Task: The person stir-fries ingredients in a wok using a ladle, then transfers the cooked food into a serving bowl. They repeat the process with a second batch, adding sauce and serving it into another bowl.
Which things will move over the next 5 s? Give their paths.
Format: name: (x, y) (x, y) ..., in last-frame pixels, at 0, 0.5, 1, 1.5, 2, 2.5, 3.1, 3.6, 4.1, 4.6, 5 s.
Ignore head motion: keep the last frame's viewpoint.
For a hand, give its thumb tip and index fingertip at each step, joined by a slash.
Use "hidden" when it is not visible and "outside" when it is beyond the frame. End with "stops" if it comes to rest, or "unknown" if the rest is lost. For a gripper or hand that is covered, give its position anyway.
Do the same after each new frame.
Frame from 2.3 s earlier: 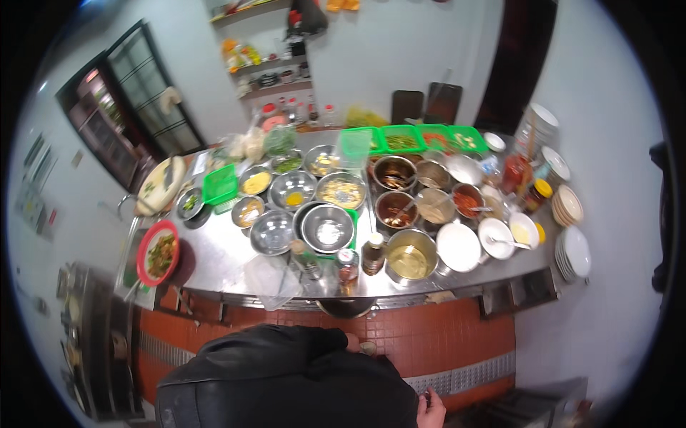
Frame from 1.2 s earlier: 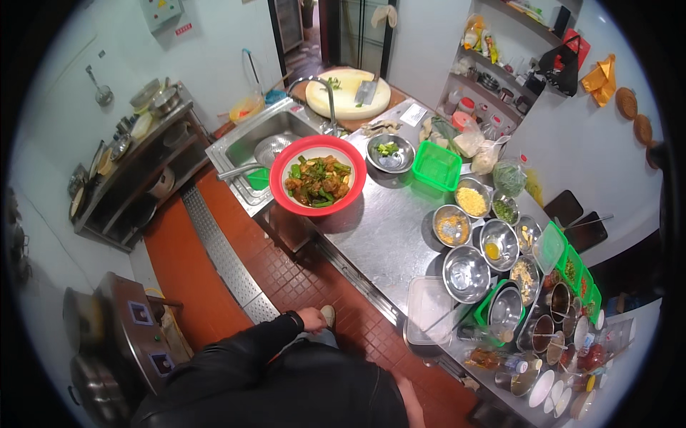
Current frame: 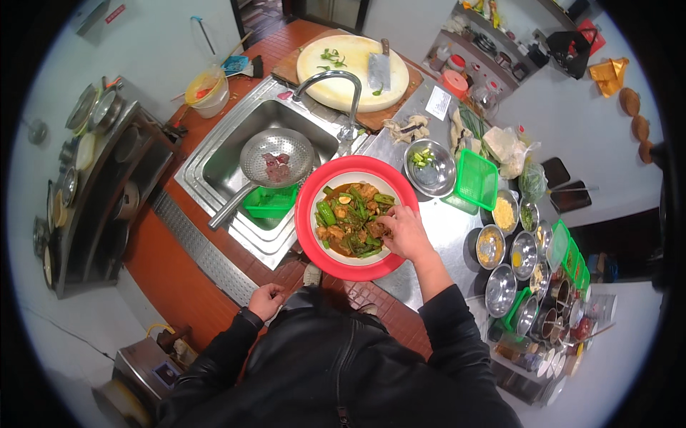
left hand: (284, 295)/(282, 290) (280, 284)/(279, 278) (280, 286)/(280, 282) (278, 288)/(278, 283) (281, 291)/(281, 287) (349, 321)/(357, 303) (353, 372)/(380, 360) (383, 335)/(389, 338) (370, 351)/(378, 347) (397, 308)/(414, 310) (350, 297)/(365, 293)
right hand: (387, 239)/(381, 220) (390, 225)/(393, 208) (391, 243)/(397, 230) (369, 225)/(375, 214) (384, 242)/(380, 229) (399, 327)/(407, 320) (363, 355)/(363, 348) (359, 326)/(359, 321) (371, 317)/(372, 314) (365, 318)/(369, 316) (468, 346)/(470, 339)

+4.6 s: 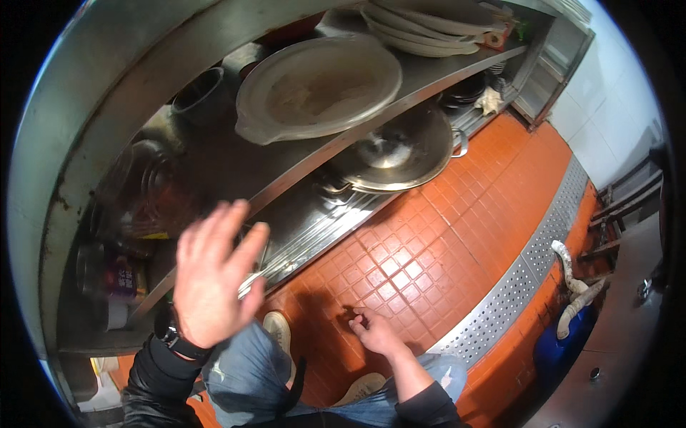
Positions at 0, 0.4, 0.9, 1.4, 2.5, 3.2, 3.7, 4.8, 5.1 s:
white ceramic serving bowl with two handles: (319, 88) (319, 88) hidden hidden hidden (68, 192) (99, 179) hidden hidden
left hand: (250, 279)/(260, 227) (239, 359)/(236, 327) (233, 369)/(221, 344) (249, 368)/(248, 347) unknown
right hand: (352, 323)/(356, 310) (477, 86)/(463, 90) (488, 39)/(480, 43) (506, 55)/(502, 59) unknown

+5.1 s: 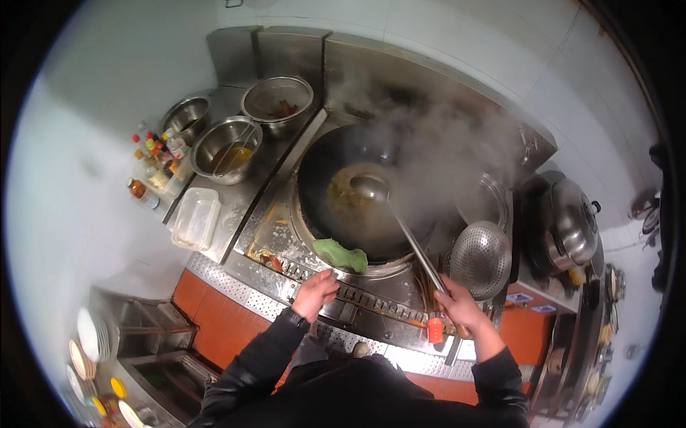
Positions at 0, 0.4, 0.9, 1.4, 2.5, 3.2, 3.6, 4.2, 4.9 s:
long metal ladle with wooden grip: (404, 228) (396, 256) (406, 254) (417, 256) (401, 283) (400, 284) (396, 276) (408, 247) (399, 253)
green cloth: (341, 255) (350, 257) (354, 267) (344, 273) (336, 294) (334, 296) (338, 289) (348, 259) (345, 254)
left hand: (330, 278)/(331, 272) (340, 247)/(338, 246) (340, 254)/(340, 255) (335, 260)/(334, 261) (328, 302)/(330, 294) (328, 292)/(329, 289) (332, 290)/(330, 285) (340, 245)/(340, 247) (355, 272)/(357, 252)
right hand: (437, 295)/(435, 280) (426, 317)/(428, 302) (441, 304)/(444, 279) (462, 317)/(466, 293) (457, 347)/(447, 331) (450, 345)/(441, 333) (451, 334)/(437, 325) (431, 316)/(433, 293) (430, 308)/(424, 296)

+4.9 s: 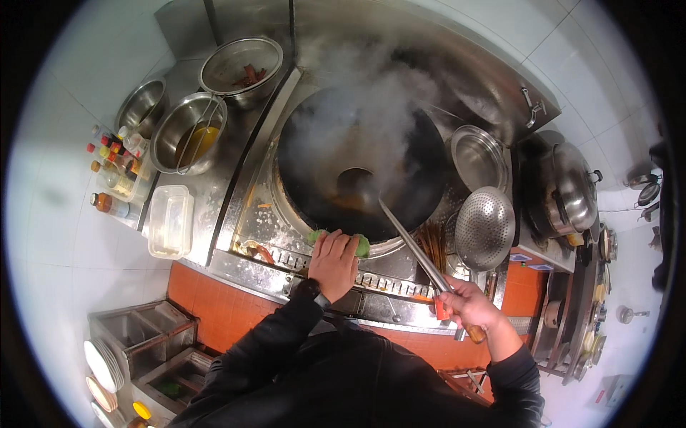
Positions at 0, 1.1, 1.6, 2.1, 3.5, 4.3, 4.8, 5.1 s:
long metal ladle with wooden grip: (403, 234) (256, 237) (196, 226) (335, 189) (390, 206) (409, 208) (404, 211) (403, 210)
left hand: (356, 260)/(356, 238) (206, 257)/(206, 257) (259, 317)/(260, 318) (279, 341)/(280, 343) (342, 234)/(342, 234) stops
right hand: (442, 296)/(434, 280) (349, 299)/(321, 284) (263, 288)/(252, 254) (385, 305)/(382, 266) (409, 258)/(404, 243) (425, 283)/(428, 254) (419, 269)/(415, 252) (419, 267)/(415, 250)

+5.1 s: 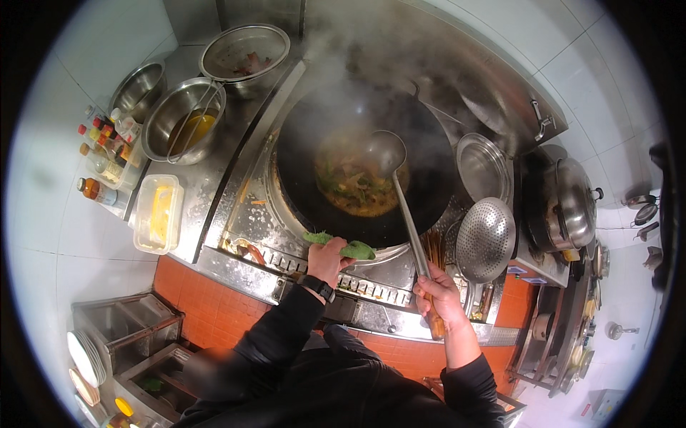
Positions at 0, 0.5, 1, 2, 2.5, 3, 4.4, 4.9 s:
long metal ladle with wooden grip: (407, 217) (407, 214) (394, 204) (204, 214) (402, 209) (406, 216) (189, 221) (266, 195)
left hand: (341, 239)/(344, 242) (342, 239)/(344, 242) (342, 228)/(345, 237) (310, 296)/(323, 298) (266, 346)/(265, 349) (267, 343)/(267, 342) (271, 350)/(271, 351) (269, 350)/(271, 352)
right hand: (421, 278)/(416, 259) (422, 273)/(416, 256) (437, 287)/(417, 265) (283, 299)/(269, 257) (413, 282)/(411, 259) (412, 273)/(409, 260) (254, 296)/(238, 257) (334, 294)/(323, 253)

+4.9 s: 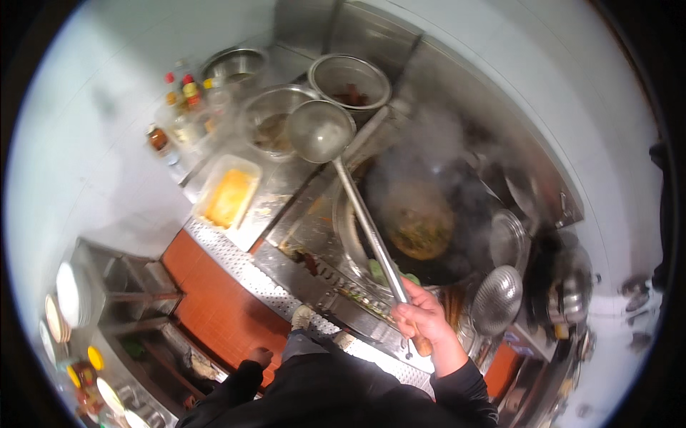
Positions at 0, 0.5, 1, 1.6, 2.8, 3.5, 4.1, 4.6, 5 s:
long metal ladle with wooden grip: (363, 217) (451, 261) (457, 259) (328, 222) (447, 260) (423, 247) (293, 222) (464, 244) (469, 264)
left hand: (271, 354)/(271, 356) (263, 351)/(261, 350) (267, 351)/(267, 351) (272, 351)/(270, 352) (264, 347)/(261, 347) (272, 352)/(269, 353) (265, 360)/(264, 363) (334, 325)/(337, 314) (389, 266)/(388, 267)
right hand: (400, 308)/(393, 276) (444, 309)/(443, 298) (459, 311)/(455, 300) (371, 303)/(359, 273) (438, 306)/(438, 298) (443, 322)/(433, 301) (335, 299)/(339, 262) (449, 291)/(457, 272) (452, 334)/(463, 311)

